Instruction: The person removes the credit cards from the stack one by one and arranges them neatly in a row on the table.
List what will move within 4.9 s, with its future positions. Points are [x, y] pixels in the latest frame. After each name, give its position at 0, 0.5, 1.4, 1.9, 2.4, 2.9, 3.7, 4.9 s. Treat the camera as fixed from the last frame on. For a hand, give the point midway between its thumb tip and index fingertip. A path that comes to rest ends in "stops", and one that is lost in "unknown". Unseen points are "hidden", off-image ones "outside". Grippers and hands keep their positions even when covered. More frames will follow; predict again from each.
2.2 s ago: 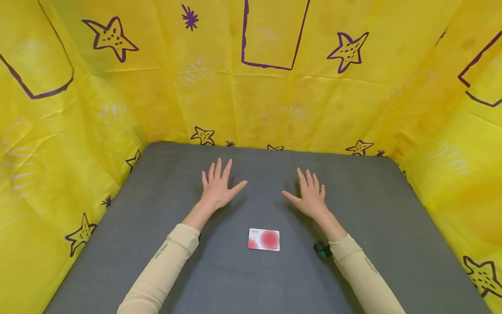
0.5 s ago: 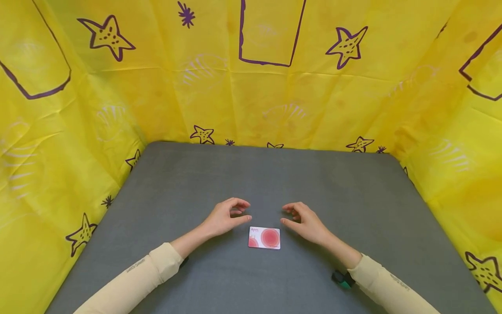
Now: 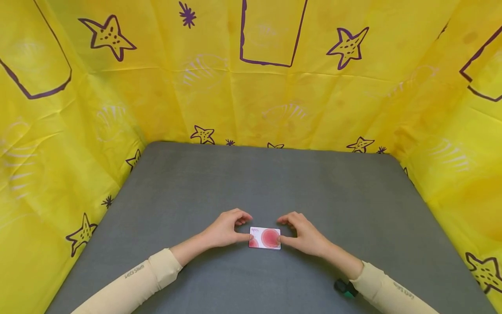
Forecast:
white and red card: [265, 238] [265, 238] [265, 238] [265, 237] [261, 236] [247, 222] [216, 201] [196, 181]
left hand: [249, 231] [250, 240] [250, 240] [250, 240] [247, 237] [232, 225] [201, 203] [183, 182]
right hand: [276, 233] [272, 244] [273, 243] [273, 242] [270, 241] [255, 227] [222, 204] [201, 184]

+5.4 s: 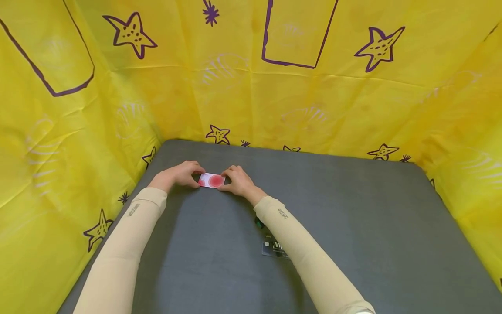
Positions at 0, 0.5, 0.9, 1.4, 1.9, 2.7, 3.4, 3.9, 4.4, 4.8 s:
left hand: [198, 181] [198, 181] [198, 181] [198, 179] [216, 183] [252, 204] [264, 225] [268, 238] [267, 242] [266, 243]
right hand: [216, 184] [216, 184] [217, 184] [221, 184] [236, 187] [268, 204] [283, 224] [288, 238] [288, 245] [287, 247]

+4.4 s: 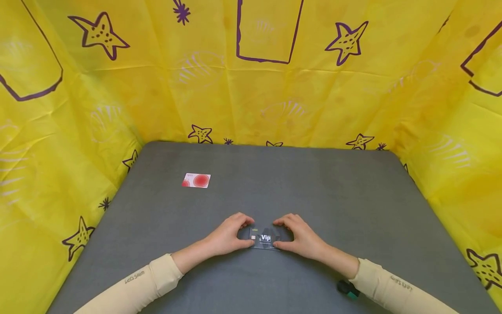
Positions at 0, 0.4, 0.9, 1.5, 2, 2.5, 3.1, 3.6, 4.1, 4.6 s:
black VIP card: [264, 238] [265, 238] [265, 238] [265, 238] [265, 238] [264, 238] [260, 224] [249, 208] [239, 194] [231, 187]
left hand: [251, 236] [250, 237] [251, 239] [250, 241] [250, 241] [251, 241] [244, 225] [234, 208] [224, 196] [217, 188]
right hand: [271, 237] [271, 239] [270, 240] [270, 241] [270, 243] [271, 243] [265, 229] [254, 211] [243, 197] [234, 190]

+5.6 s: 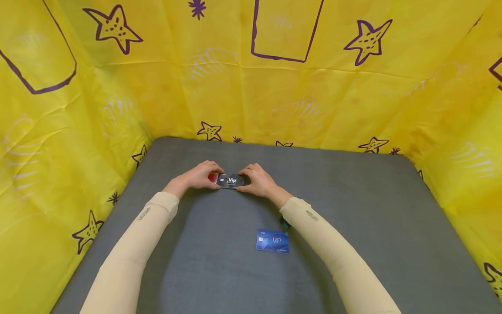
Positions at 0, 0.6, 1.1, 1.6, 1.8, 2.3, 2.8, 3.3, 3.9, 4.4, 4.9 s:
left hand: [218, 182] [218, 181] [218, 181] [217, 182] [217, 182] [217, 182] [218, 181] [220, 182] [230, 192] [240, 207] [249, 219]
right hand: [234, 183] [234, 183] [234, 183] [234, 183] [234, 183] [234, 183] [238, 185] [246, 188] [254, 193] [267, 204] [276, 216]

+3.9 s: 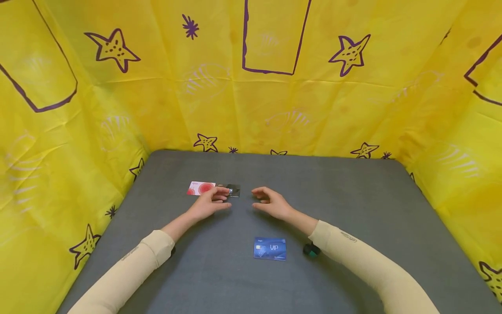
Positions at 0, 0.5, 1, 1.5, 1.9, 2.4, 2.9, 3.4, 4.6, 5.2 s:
blue VIP card: [270, 249] [270, 249] [270, 249] [270, 249] [270, 249] [270, 247] [270, 248] [270, 247] [271, 247] [270, 231]
left hand: [226, 200] [236, 214] [245, 225] [253, 237] [256, 244] [256, 249] [256, 250] [256, 251] [258, 247] [257, 233]
right hand: [250, 199] [262, 210] [271, 221] [276, 233] [276, 242] [277, 250] [276, 252] [276, 253] [278, 250] [277, 236]

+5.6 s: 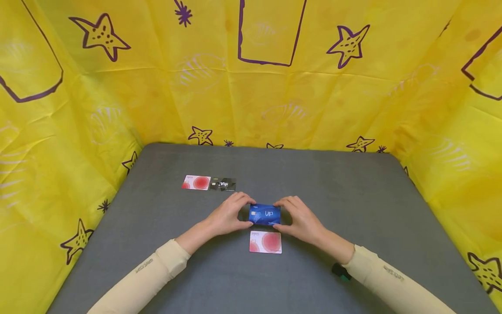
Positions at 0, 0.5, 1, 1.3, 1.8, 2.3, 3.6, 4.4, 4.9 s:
blue VIP card: [265, 215] [262, 203] [258, 195] [256, 191] [253, 188] [251, 185] stops
left hand: [251, 216] [248, 204] [246, 197] [244, 192] [241, 188] [239, 186] stops
right hand: [271, 220] [267, 206] [264, 198] [262, 194] [258, 190] stops

